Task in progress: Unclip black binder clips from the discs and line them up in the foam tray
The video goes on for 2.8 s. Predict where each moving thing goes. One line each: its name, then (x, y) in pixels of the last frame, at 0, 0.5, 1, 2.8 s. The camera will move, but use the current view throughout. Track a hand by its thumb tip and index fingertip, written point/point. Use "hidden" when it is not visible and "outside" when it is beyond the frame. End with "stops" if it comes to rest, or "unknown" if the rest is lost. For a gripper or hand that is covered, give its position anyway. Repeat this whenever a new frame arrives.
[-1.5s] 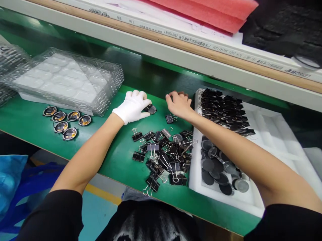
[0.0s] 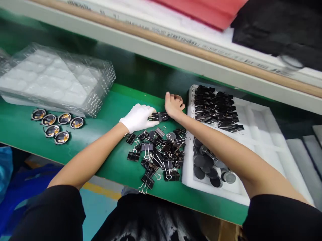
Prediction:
left hand: (158, 122)/(153, 116) (157, 107)/(148, 117) (163, 119)/(157, 116) (145, 98)/(143, 101)
right hand: (168, 92)/(165, 98) (160, 118)/(168, 119) (164, 121)/(169, 123) (256, 100)/(256, 96)

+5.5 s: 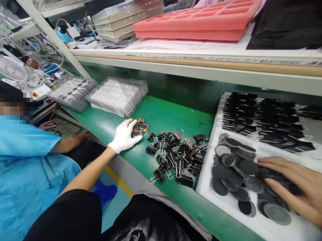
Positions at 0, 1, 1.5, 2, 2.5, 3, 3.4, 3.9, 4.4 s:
dark round disc: hidden (292, 159) (295, 147) (186, 119) (183, 125) (180, 121) (179, 121) (183, 121) (187, 121)
round watch case with orange interior: (144, 128) (156, 116) (174, 118) (181, 125) (182, 127) hidden hidden hidden hidden
round watch case with orange interior: (140, 121) hidden hidden (157, 109) stops
round watch case with orange interior: (137, 134) (148, 115) hidden hidden hidden hidden hidden hidden hidden
round watch case with orange interior: (135, 128) hidden hidden (145, 115) stops
left hand: (140, 135)/(136, 120) (154, 121)/(160, 109) (175, 123)/(172, 116) (183, 130)/(180, 121) (183, 132)/(180, 121) (178, 129)/(182, 115) (178, 127)/(176, 118) (181, 127)/(177, 121) (185, 125)/(182, 118)

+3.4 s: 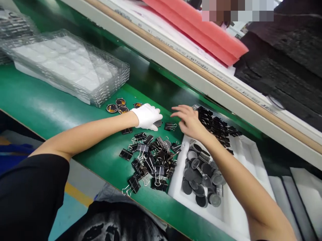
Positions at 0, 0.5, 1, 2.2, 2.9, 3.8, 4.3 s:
dark round disc: (158, 123) (162, 124) (165, 124) (163, 122) (163, 121) (167, 116) (184, 133)
black binder clip: (170, 127) (170, 128) (170, 128) (158, 118) (158, 118) (161, 117) (178, 129)
black binder clip: hidden hidden hidden (172, 124) (169, 126) (171, 116) (190, 136)
left hand: (157, 130)/(155, 120) (159, 130)/(156, 122) (164, 129)/(161, 120) (160, 124)/(158, 116) (159, 123)/(155, 116) (173, 115)/(161, 120) (183, 137)/(170, 132)
right hand: (180, 121)/(170, 119) (172, 106)/(170, 109) (177, 106)/(173, 107) (177, 124)/(176, 121) (175, 106)/(173, 108) (176, 111)/(170, 109) (185, 139)/(183, 132)

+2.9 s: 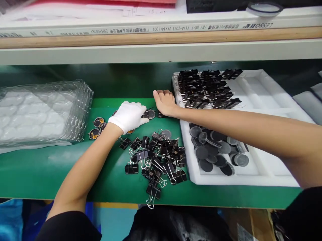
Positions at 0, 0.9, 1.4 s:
dark round disc: (151, 114) (147, 111) (173, 119)
black binder clip: (145, 114) (143, 115) (165, 118)
black binder clip: (160, 114) (152, 108) (181, 118)
left hand: (148, 120)/(140, 114) (151, 107)/(146, 117) (173, 125)/(159, 126)
right hand: (153, 92)/(154, 93) (150, 102)/(148, 101) (177, 125)/(171, 118)

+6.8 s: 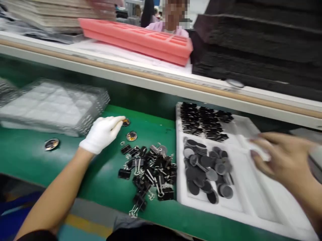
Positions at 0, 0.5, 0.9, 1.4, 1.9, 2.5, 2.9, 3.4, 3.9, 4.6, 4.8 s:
dark round disc: hidden (215, 152) (175, 129) (154, 131) (151, 131) (148, 129) (149, 130) (152, 132) (152, 131) (152, 129) (152, 128)
black binder clip: hidden hidden hidden hidden (155, 144) (158, 133) (158, 133) (157, 134) (153, 126) (148, 126) (148, 126)
round watch case with orange interior: (132, 136) (135, 134) (154, 130) (154, 133) (151, 133) (148, 131) (148, 131) hidden hidden hidden hidden
left hand: (120, 124)/(125, 120) (138, 139)/(138, 131) (156, 139)/(155, 124) (153, 137)/(152, 128) (152, 137)/(152, 129) (150, 135)/(149, 126) (150, 136)/(148, 127) (154, 138)/(153, 130) (157, 131)/(146, 125) (148, 132)/(148, 123) (149, 132)/(146, 125)

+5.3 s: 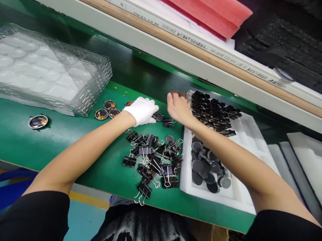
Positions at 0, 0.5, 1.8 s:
black binder clip: (168, 123) (167, 122) (165, 114)
left hand: (155, 121)/(152, 113) (155, 123)/(153, 115) (157, 116)/(157, 107)
right hand: (168, 95)/(168, 97) (174, 100)/(170, 102) (167, 94)/(162, 99)

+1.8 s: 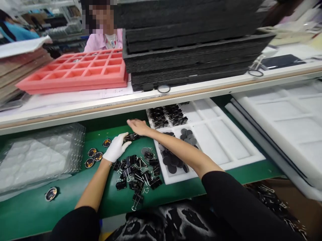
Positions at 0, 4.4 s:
right hand: (126, 124)/(128, 127) (179, 135)/(175, 125)

